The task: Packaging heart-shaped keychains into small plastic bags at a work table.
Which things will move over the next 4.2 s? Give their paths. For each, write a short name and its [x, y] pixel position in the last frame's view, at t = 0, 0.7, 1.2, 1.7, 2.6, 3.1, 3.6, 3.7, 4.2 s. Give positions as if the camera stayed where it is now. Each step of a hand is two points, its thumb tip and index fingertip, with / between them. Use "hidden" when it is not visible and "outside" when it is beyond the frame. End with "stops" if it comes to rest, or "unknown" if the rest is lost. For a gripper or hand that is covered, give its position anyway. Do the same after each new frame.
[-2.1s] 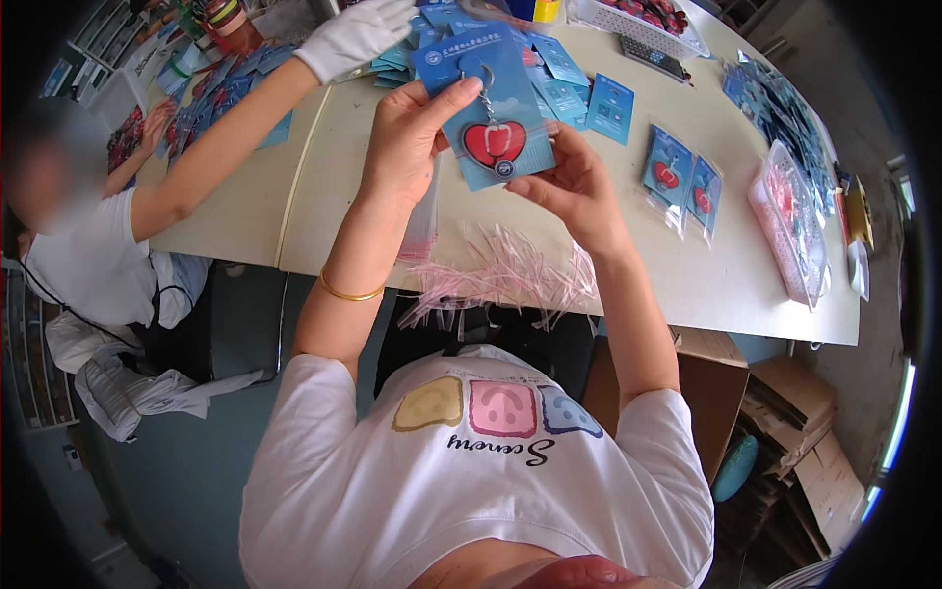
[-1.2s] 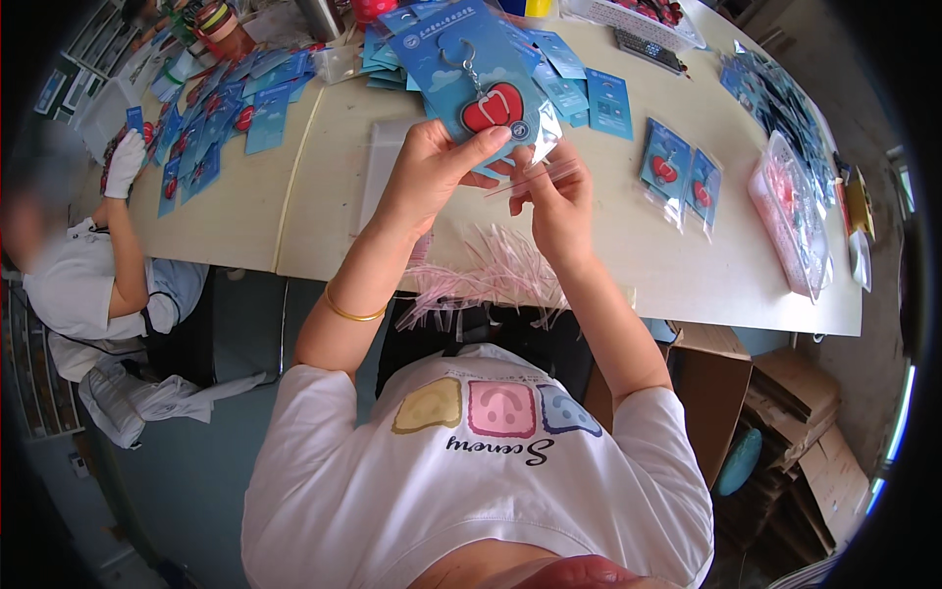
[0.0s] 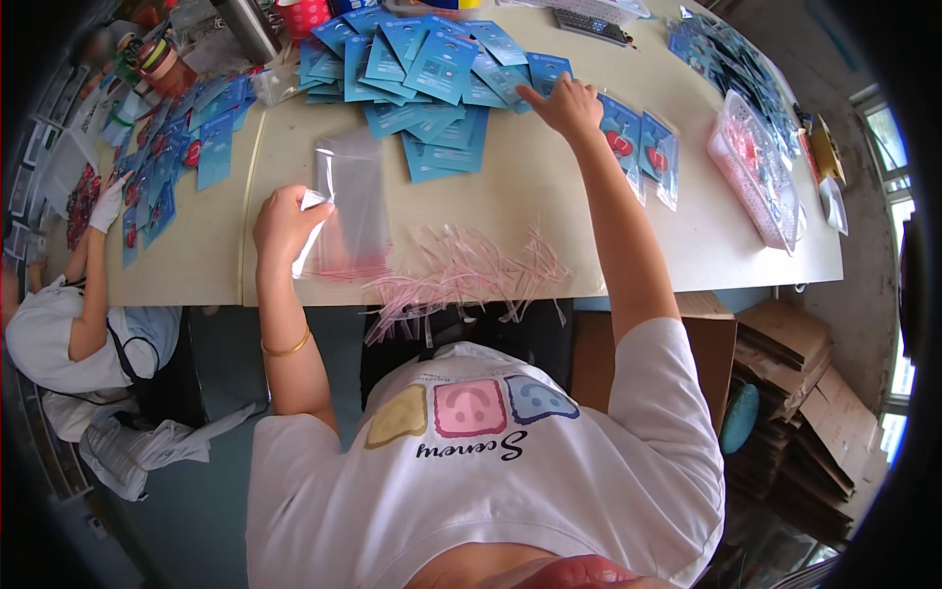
blue card with heart keychain: [549, 75] [566, 62] [478, 93] [466, 160] [442, 124] [421, 100] [659, 130] [650, 142] [650, 142]
clear plastic bag: [336, 203] [348, 131] [464, 108] [387, 75] [433, 92] [427, 112] [657, 137] [652, 151] [652, 151]
clear plastic bag: hidden hidden hidden hidden hidden hidden [355, 201] [348, 205] [320, 203]
left hand: [329, 206]/[312, 212] [303, 130]/[314, 121] [433, 71]/[446, 64] [338, 51]/[347, 51] [431, 88]/[434, 91] [450, 134]/[455, 143] [357, 203]/[308, 191] [348, 213]/[310, 207] [299, 198]/[289, 222]
right hand: [530, 90]/[563, 86] [600, 94]/[593, 75] [531, 111]/[510, 94] [479, 194]/[473, 177] [480, 202]/[472, 154] [517, 149]/[491, 132] [659, 144]/[674, 134] [660, 140]/[683, 133] [536, 60]/[541, 58]

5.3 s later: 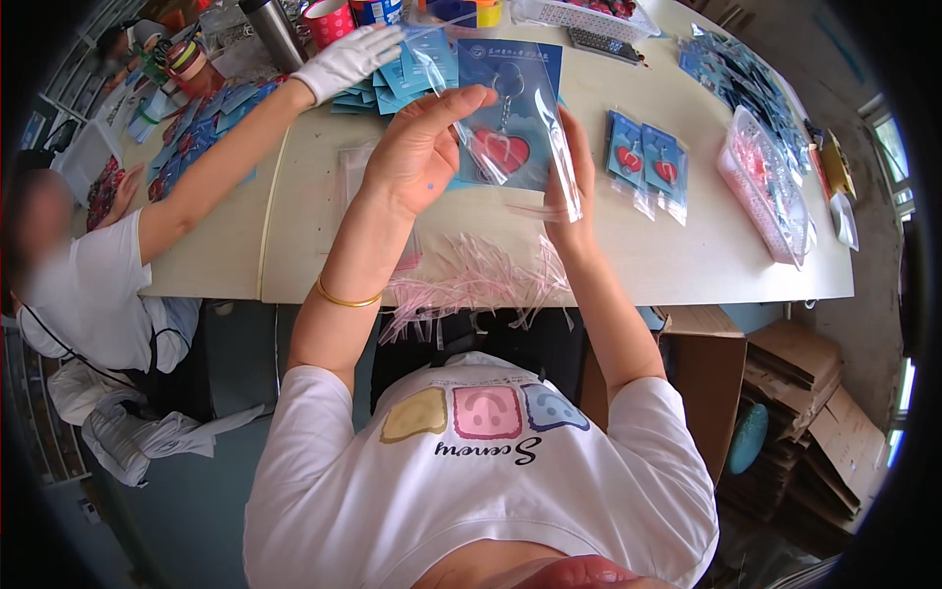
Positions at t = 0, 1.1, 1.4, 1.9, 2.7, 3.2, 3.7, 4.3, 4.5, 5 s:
blue card with heart keychain: [508, 113] [450, 121] [447, 145] [401, 187] [471, 185] [456, 198] [427, 148] [426, 129] [471, 164] [653, 157]
clear plastic bag: [500, 125] [483, 140] [475, 167] [429, 216] [383, 118] [371, 120] [429, 124] [444, 143] [483, 174] [654, 166]
left hand: [468, 97]/[478, 92] [448, 112]/[458, 110] [437, 135]/[448, 131] [372, 181]/[382, 172] [333, 111]/[344, 103] [353, 119]/[364, 107] [406, 130]/[415, 120] [439, 158]/[455, 171] [468, 195]/[457, 220] [351, 207]/[326, 207]
right hand: [552, 137]/[541, 112] [489, 152]/[511, 122] [490, 222]/[491, 173] [423, 269]/[439, 204] [495, 232]/[497, 216] [483, 236]/[487, 226] [477, 208]/[477, 187] [491, 186]/[479, 179] [526, 177]/[509, 169] [637, 135]/[659, 122]

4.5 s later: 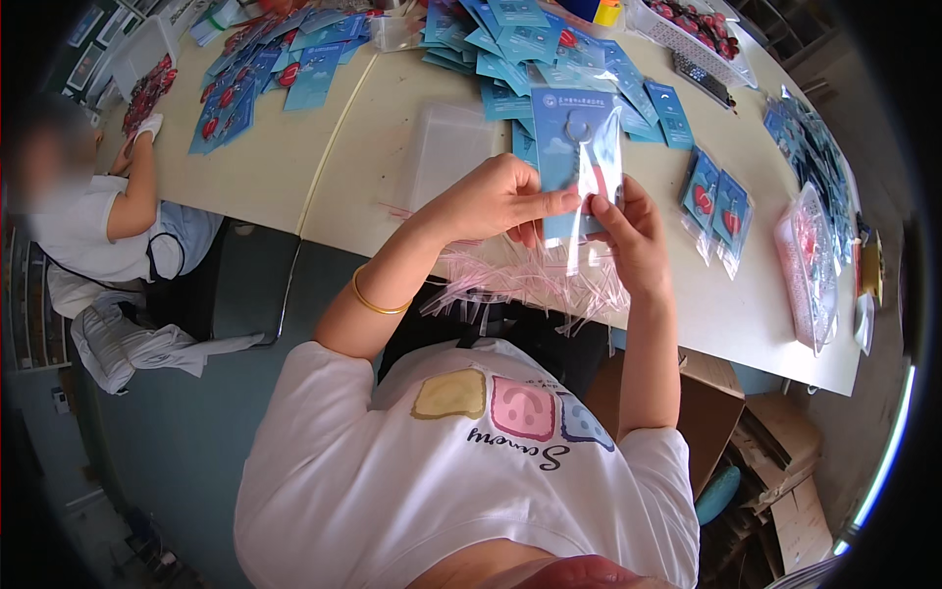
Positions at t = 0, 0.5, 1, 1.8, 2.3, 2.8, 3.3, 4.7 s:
blue card with heart keychain: [578, 162] [722, 206] [726, 208] [739, 216] stops
clear plastic bag: [578, 174] [720, 214] [724, 217] [738, 224] stops
blue card with heart keychain: [670, 115] [670, 115] [692, 97] [618, 117] [607, 104] [605, 112] [609, 165] [594, 111]
clear plastic bag: [446, 159] [434, 168] [410, 138] [619, 138] [603, 131] [599, 130] [541, 68] [590, 105]
left hand: [564, 192]/[540, 212] [420, 162]/[392, 155] [396, 134]/[399, 136] [598, 110]/[602, 102] [588, 98]/[585, 96] [572, 88]/[576, 87] [495, 32]/[493, 32] [575, 117]/[577, 108]
right hand: [619, 191]/[601, 177] [715, 181]/[737, 175] [682, 118]/[688, 120] [631, 142]/[619, 124] [566, 157]/[611, 137] [581, 158]/[613, 131] [590, 208]/[589, 191] [586, 197]/[586, 172]

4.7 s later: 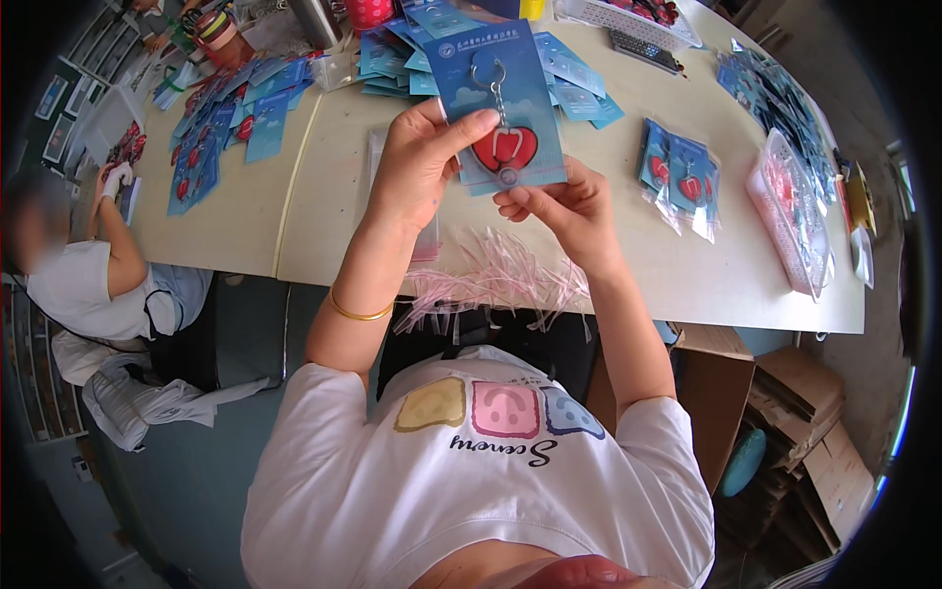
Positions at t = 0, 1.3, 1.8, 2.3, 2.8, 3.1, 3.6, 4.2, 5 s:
blue card with heart keychain: [497, 107] [689, 165] stops
clear plastic bag: [496, 103] [689, 175] stops
blue card with heart keychain: hidden [601, 95] [597, 90] [591, 81] [565, 140] [472, 131] [357, 179] [483, 164] [473, 160]
clear plastic bag: hidden [386, 188] [378, 185] [431, 137] [401, 82] [390, 116] [284, 90] [403, 78] [434, 64]
left hand: [488, 118]/[490, 108] [374, 191]/[358, 202] [367, 162]/[374, 163] [411, 94]/[423, 92] [411, 59]/[404, 56] [381, 61]/[378, 57] [281, 64]/[295, 64] [370, 44]/[386, 42] [410, 43]/[421, 35]
right hand: [519, 192]/[517, 168] [595, 93]/[602, 82] [610, 76]/[611, 75] [626, 92]/[606, 86] [589, 138]/[577, 129] [491, 121]/[479, 124] [390, 151]/[383, 155] [526, 157]/[511, 157] [522, 154]/[505, 150]

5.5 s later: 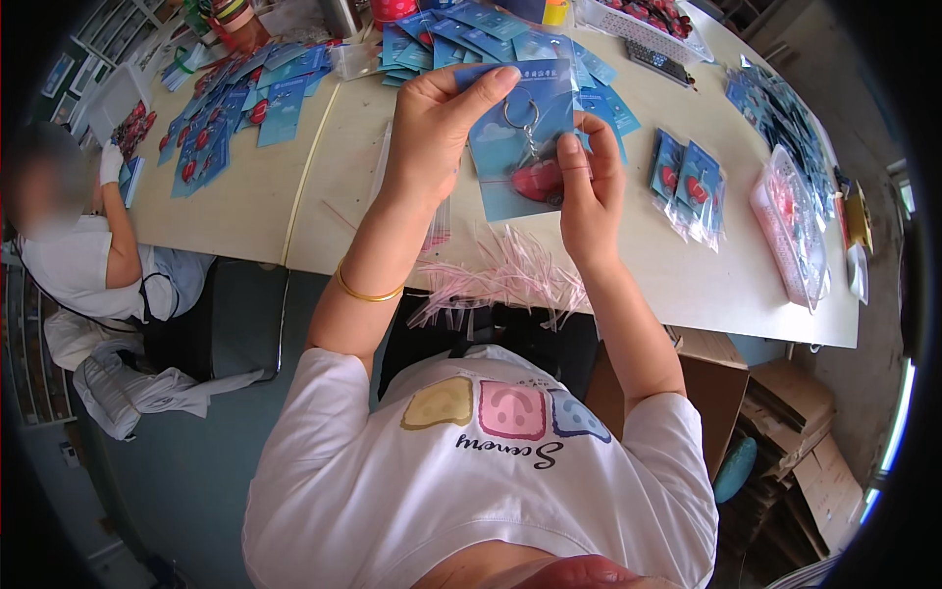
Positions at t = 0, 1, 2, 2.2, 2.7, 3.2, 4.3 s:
blue card with heart keychain: [520, 138] [497, 103] [695, 173] stops
clear plastic bag: [512, 77] [500, 114] [694, 183] stops
blue card with heart keychain: [599, 125] [599, 125] [595, 131] [606, 125] [649, 103] [559, 116] [556, 121]
clear plastic bag: hidden hidden [379, 180] [373, 170] [448, 131] [542, 136] [497, 81]
left hand: [507, 78]/[512, 67] [514, 128]/[515, 136] [365, 183]/[362, 189] [365, 167]/[369, 170] [429, 112]/[437, 110] [509, 95]/[524, 90] [464, 63]/[472, 59]
right hand: [565, 139]/[558, 121] [563, 154]/[549, 138] [579, 153]/[607, 142] [638, 149]/[634, 143] [657, 138]/[643, 118] [582, 149]/[588, 117] [576, 162]/[571, 160]

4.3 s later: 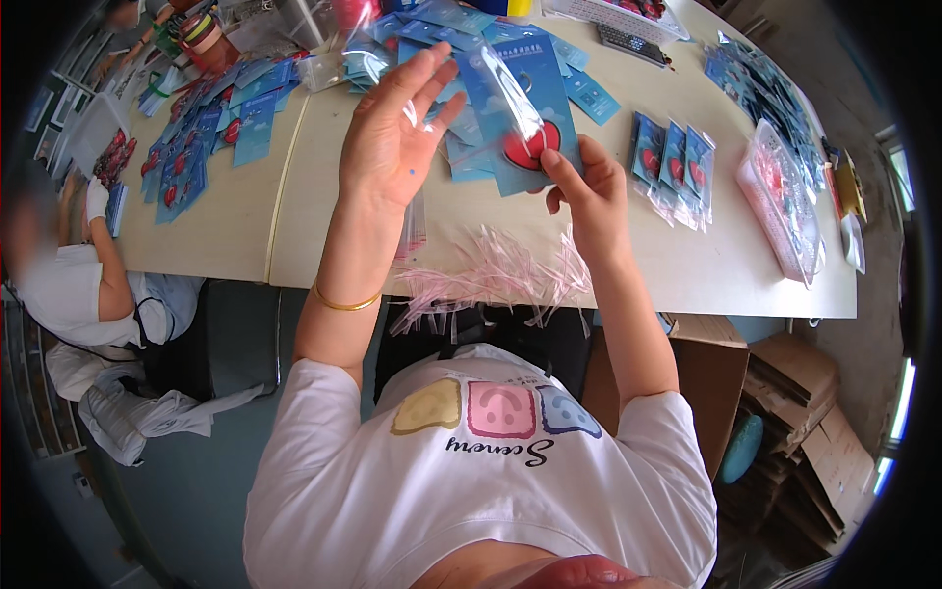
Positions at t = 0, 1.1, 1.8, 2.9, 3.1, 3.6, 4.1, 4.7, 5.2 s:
blue card with heart keychain: [523, 115] [495, 126] [486, 107] [707, 166] [693, 157] stops
clear plastic bag: [449, 81] [490, 104] [490, 119] [703, 176] [694, 167] stops
blue card with heart keychain: [590, 96] [590, 96] [590, 96] [590, 96] [590, 96] [590, 96] [577, 96] [617, 107] [565, 147]
clear plastic bag: hidden hidden hidden hidden hidden [386, 190] [364, 188] [399, 148] [464, 94]
left hand: [420, 65]/[431, 59] [488, 99]/[493, 92] [489, 112]/[495, 114] [354, 77]/[439, 67] [363, 93]/[442, 77] [362, 177]/[327, 163] [348, 193]/[339, 199] [375, 132]/[384, 124] [452, 67]/[453, 66]
right hand: [548, 155]/[544, 154] [530, 171]/[523, 167] [511, 194]/[519, 159] [721, 174]/[737, 169] [563, 177]/[578, 119] [519, 151]/[523, 131] [579, 112]/[607, 102] [639, 131]/[618, 128] [571, 177]/[558, 161]

